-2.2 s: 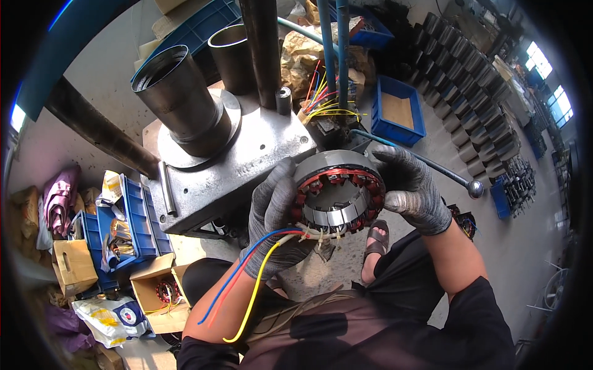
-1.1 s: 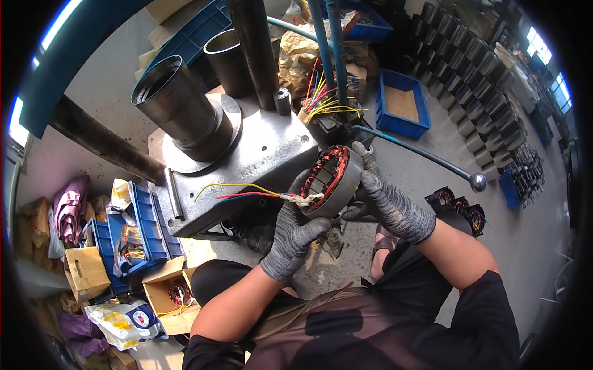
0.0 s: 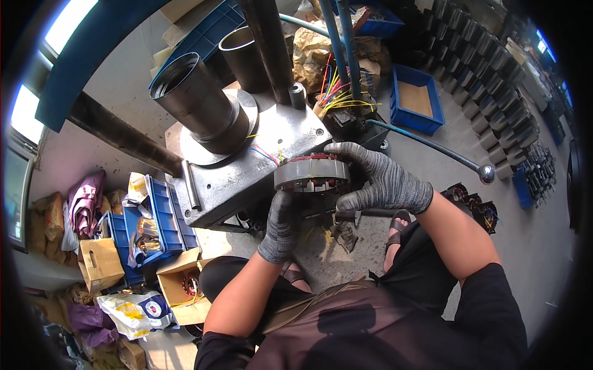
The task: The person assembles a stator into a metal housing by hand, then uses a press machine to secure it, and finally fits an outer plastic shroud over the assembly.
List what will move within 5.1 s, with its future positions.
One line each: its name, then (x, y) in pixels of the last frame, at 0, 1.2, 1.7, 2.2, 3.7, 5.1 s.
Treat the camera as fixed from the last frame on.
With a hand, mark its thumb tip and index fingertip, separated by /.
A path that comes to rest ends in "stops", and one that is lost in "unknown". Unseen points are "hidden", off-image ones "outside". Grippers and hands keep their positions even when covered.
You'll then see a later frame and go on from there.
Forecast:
wound stator with colored lead wires: (312, 174) (296, 154) (278, 142) (273, 145) (285, 138) (293, 131)
flat metal hand file: hidden hidden hidden hidden (346, 179) (321, 154)
left hand: (281, 191)/(310, 172) (278, 163)/(269, 150) (274, 148)/(255, 140) (271, 166)/(259, 154) (282, 161)/(256, 121) (297, 159)/(272, 137)
right hand: (337, 207)/(323, 155) (321, 164)/(312, 117) (396, 195)/(392, 193) (343, 221)/(346, 216) (375, 201)/(364, 173) (346, 173)/(331, 154)

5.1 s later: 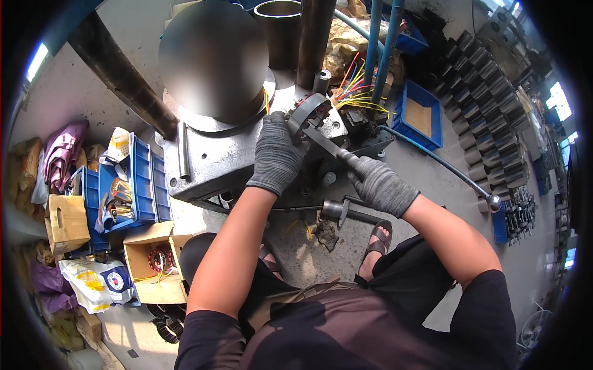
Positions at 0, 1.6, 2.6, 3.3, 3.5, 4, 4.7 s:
flat metal hand file: (332, 148) (327, 145) (335, 147) (341, 151) (337, 153) (330, 135) (346, 148)
left hand: (306, 147)/(285, 119) (302, 143)/(289, 121) (302, 139)/(285, 102) (302, 140)/(284, 104) (300, 135)/(284, 102) (315, 134)/(297, 104) (297, 138)/(295, 100)
right hand: (353, 173)/(342, 150) (338, 165)/(327, 141) (355, 171)/(354, 153) (364, 175)/(360, 160) (360, 176)/(357, 158) (347, 157)/(342, 139) (365, 172)/(363, 147)

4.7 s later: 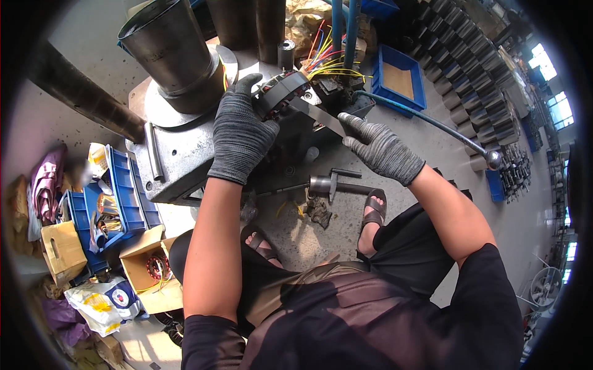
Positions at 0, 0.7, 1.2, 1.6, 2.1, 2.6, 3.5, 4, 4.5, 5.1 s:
flat metal hand file: (323, 117) (308, 126) (310, 123) (294, 114) (305, 113) (298, 110) (308, 104) (313, 119) (295, 116) (303, 118)
left hand: (268, 114)/(259, 74) (278, 118)/(264, 74) (284, 121)/(261, 83) (283, 114)/(263, 86) (278, 112)/(263, 84) (275, 114)/(260, 80) (275, 107)/(257, 66) (288, 114)/(264, 85) (277, 118)/(261, 103) (274, 118)/(257, 99)
right hand: (347, 141)/(341, 115) (328, 146)/(323, 120) (333, 149)/(326, 121) (304, 131)/(298, 106) (325, 136)/(319, 112) (318, 129)/(311, 107) (328, 125)/(321, 100) (333, 141)/(324, 119) (305, 129)/(298, 110) (325, 142)/(316, 119)

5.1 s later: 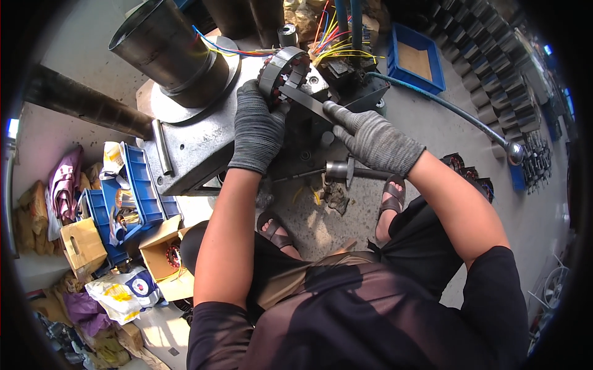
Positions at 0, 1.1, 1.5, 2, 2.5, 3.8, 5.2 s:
flat metal hand file: (312, 105) (319, 99) (326, 110) (316, 109) (312, 110) (312, 105) (308, 112)
left hand: (283, 105)/(263, 87) (285, 105)/(265, 86) (276, 95)/(254, 66) (282, 105)/(264, 83) (283, 104)/(263, 86) (283, 105)/(264, 90) (276, 106)/(256, 87)
right hand: (335, 129)/(326, 105) (350, 127)/(340, 103) (362, 135)/(346, 107) (338, 131)/(331, 105) (331, 133)/(326, 109) (334, 130)/(330, 106) (329, 138)/(322, 113)

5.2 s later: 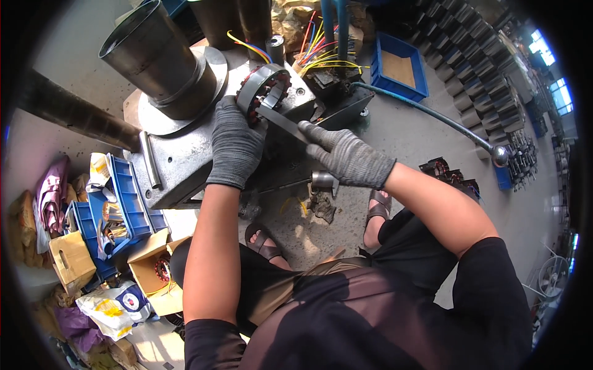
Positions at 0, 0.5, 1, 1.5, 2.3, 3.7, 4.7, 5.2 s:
wound stator with colored lead wires: (264, 93) (251, 100) (264, 94) (267, 90) (267, 85) (271, 81) (278, 83) (277, 86)
flat metal hand file: (289, 127) (278, 122) (288, 122) (302, 128) (281, 116) (289, 105) (291, 113) (287, 110)
left hand: (257, 121)/(238, 103) (256, 125)/(236, 101) (260, 123)/(239, 101) (263, 120)/(243, 94) (258, 112)/(239, 90) (263, 104)/(248, 86) (268, 116)/(252, 90) (271, 112)/(250, 94)
right hand: (310, 151)/(303, 127) (299, 143)/(295, 123) (307, 142)/(301, 119) (333, 153)/(323, 128) (299, 132)/(294, 110) (309, 115)/(297, 91) (309, 132)/(304, 109) (289, 124)/(284, 102)

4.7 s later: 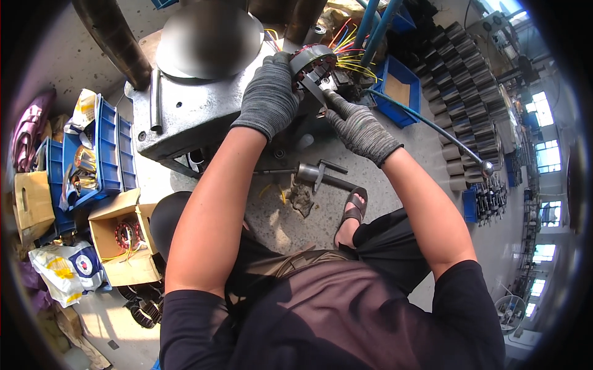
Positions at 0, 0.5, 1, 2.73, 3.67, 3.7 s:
wound stator with colored lead wires: (313, 66) (311, 68) (312, 66) (325, 134) (346, 144) (346, 144)
flat metal hand file: (319, 94) (313, 91) (337, 108) (318, 201) stops
left hand: (294, 92)/(287, 63) (298, 89)/(284, 67) (297, 88)/(285, 67) (293, 96)/(291, 79) (330, 160)/(328, 154) (331, 167)/(328, 160)
right hand: (328, 117)/(326, 97) (309, 106)/(308, 85) (363, 140)/(356, 113) (336, 141)/(316, 140) (352, 154)/(354, 148) (350, 153)/(351, 146)

